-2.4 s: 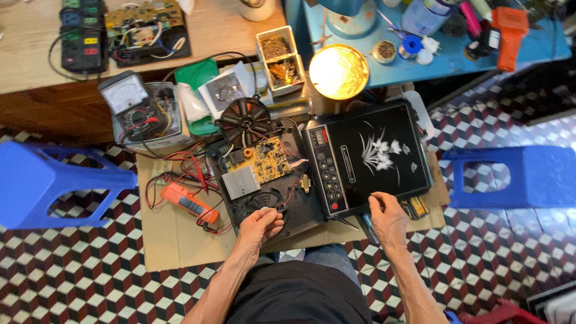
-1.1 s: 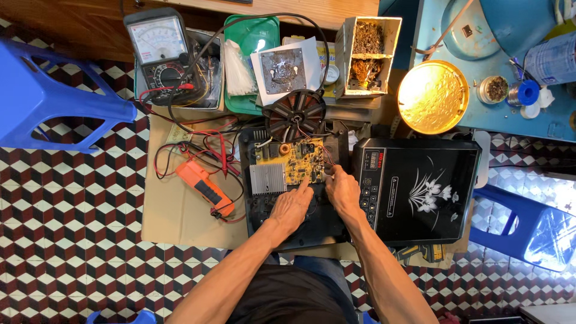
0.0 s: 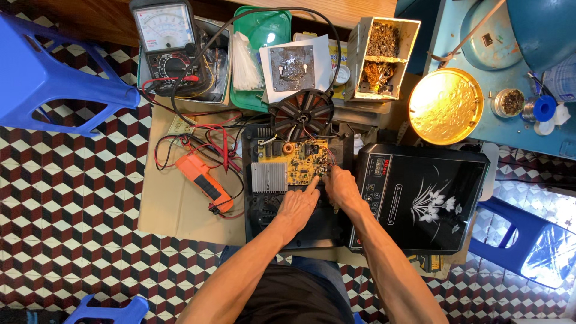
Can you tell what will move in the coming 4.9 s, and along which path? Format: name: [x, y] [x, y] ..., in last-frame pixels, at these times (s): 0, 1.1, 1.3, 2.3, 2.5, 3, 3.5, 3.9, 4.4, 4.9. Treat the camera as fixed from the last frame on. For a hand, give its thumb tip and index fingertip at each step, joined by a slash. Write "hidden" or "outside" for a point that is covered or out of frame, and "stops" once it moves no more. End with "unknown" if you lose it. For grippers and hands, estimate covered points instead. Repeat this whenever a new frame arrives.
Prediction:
black induction cooktop cover with white flower print: [419, 200] [419, 200] [419, 200] [419, 200] [419, 200] [400, 195] [405, 203] [424, 221] outside outside
left hand: [305, 205]/[307, 200] [306, 201]/[308, 197] [306, 201]/[308, 196] [306, 202]/[309, 193] [302, 205]/[308, 195] [360, 193]/[356, 191] [386, 204]/[379, 200] [387, 221]/[378, 210] outside outside
right hand: [325, 177]/[334, 181] [326, 173]/[332, 177] [324, 174]/[331, 180] [321, 180]/[326, 181] [319, 184]/[324, 177] [470, 227]/[475, 228] [486, 220]/[479, 223] [542, 286]/[526, 272] outside outside

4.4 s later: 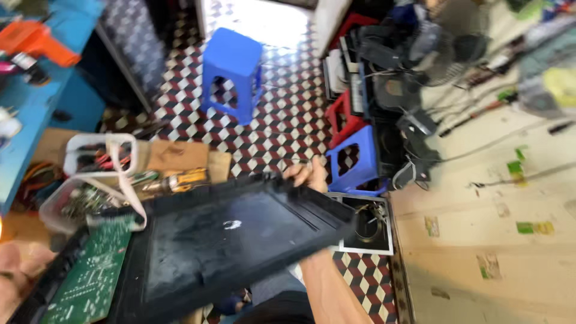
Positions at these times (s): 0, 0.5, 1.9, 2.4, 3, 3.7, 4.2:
black induction cooktop cover with white flower print: [193, 257] [340, 164] [256, 57] [244, 63] [255, 85] stops
left hand: [194, 207]/[206, 202] [291, 97]/[304, 99] [240, 101]/[238, 106] [246, 90]/[245, 96] [233, 80]/[224, 81] outside outside
right hand: [314, 164]/[304, 167] [401, 154]/[381, 161] [286, 57]/[278, 60] [272, 58]/[266, 61] [236, 66]/[231, 78] [168, 298]/[167, 304] outside

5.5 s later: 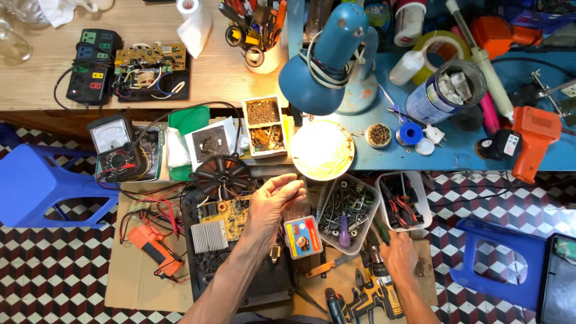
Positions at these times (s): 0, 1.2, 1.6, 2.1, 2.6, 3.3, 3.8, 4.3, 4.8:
green-handled utility knife: [382, 230] [313, 191] [314, 189] [323, 186] [325, 189] [328, 190] [326, 190] [328, 191] [332, 192]
left hand: [293, 183]/[294, 177] [294, 144]/[293, 137] [301, 141]/[299, 135] [302, 142]/[302, 138] [300, 142]/[300, 140] [305, 146]/[305, 136] [304, 147]/[303, 136] [304, 143]/[305, 139] [307, 145]/[309, 146]
right hand: [382, 246]/[388, 233] [310, 150]/[303, 138] [312, 151]/[305, 139] [323, 152]/[311, 141] [319, 154]/[310, 144] [324, 156]/[313, 145] stops

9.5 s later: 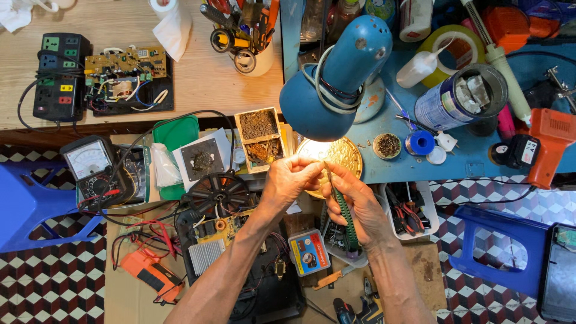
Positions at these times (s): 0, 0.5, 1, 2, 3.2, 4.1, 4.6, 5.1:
right hand: [340, 179]/[326, 165] [343, 179]/[328, 166] [328, 177]/[318, 160] [335, 173]/[322, 157] [339, 175]/[324, 161] stops

